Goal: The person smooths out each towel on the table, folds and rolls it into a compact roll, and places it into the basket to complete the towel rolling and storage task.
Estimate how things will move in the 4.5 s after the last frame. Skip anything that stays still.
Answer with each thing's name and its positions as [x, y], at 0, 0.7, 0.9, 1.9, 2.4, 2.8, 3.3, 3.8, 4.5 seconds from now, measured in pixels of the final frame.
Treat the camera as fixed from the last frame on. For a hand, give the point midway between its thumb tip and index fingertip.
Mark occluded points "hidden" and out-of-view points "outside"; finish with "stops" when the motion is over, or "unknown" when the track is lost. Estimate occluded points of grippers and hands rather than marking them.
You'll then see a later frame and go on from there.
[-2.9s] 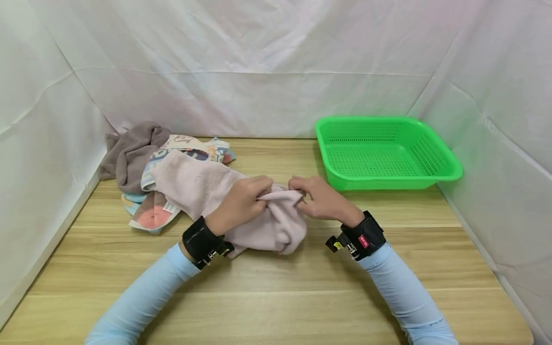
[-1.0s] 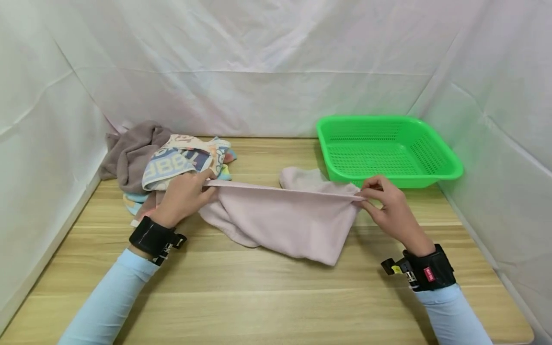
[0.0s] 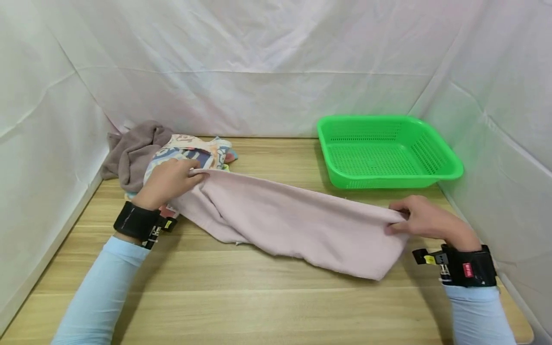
pale pink towel: [289, 222] [294, 217] [302, 202] [314, 215] [313, 215] [320, 216] [320, 222] [318, 234] [323, 231]
left hand: [199, 178] [195, 173] [190, 164] [204, 165] [197, 207] [188, 177] [173, 173] [193, 213] [177, 218]
right hand: [389, 230] [411, 209] [422, 192] [426, 192] [430, 236] [458, 206] [479, 190] [452, 229] unknown

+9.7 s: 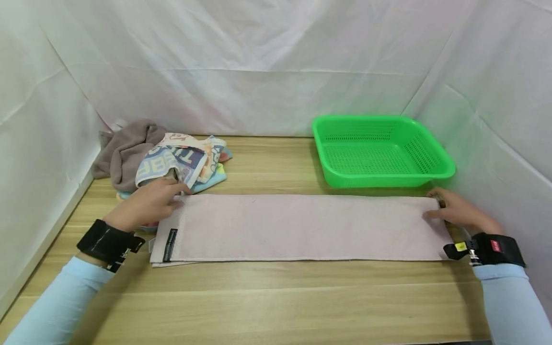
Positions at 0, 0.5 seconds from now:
pale pink towel: [304, 228] [329, 224]
left hand: [184, 201] [196, 196]
right hand: [428, 206] [466, 185]

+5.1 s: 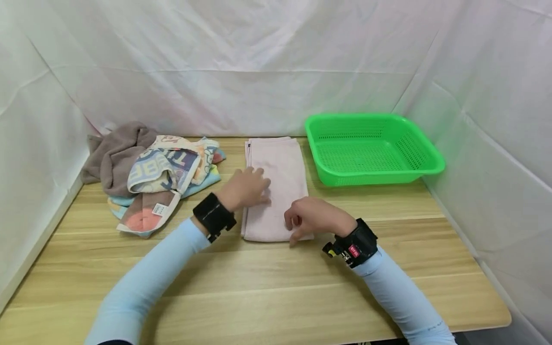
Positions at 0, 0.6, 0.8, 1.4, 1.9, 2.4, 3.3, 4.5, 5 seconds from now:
left hand: [267, 197] [263, 234] [262, 228] [263, 212] [262, 218] [266, 204] [267, 215] [271, 210] [270, 203]
right hand: [291, 236] [297, 234] [296, 229] [293, 215] [296, 216] [290, 202] [296, 210] [290, 195] [291, 205]

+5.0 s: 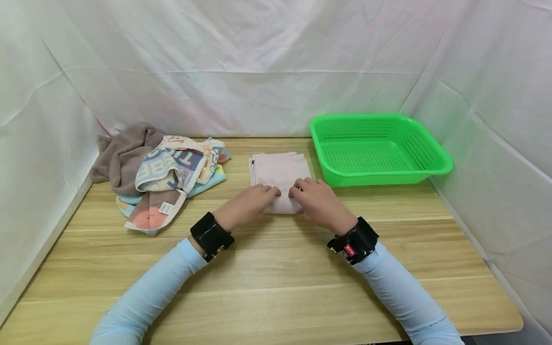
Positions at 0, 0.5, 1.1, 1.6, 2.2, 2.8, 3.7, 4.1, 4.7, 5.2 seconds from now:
pale pink towel: [281, 185] [282, 190] [281, 194] [283, 198] [281, 199] [284, 205] [288, 208] [290, 201] [301, 181] [341, 144]
left hand: [274, 202] [275, 209] [276, 202] [274, 208] [276, 202] [275, 207] [276, 197] [277, 187] [278, 171] [284, 181]
right hand: [295, 205] [293, 203] [292, 203] [291, 199] [289, 205] [286, 207] [286, 207] [288, 197] [300, 178] [342, 142]

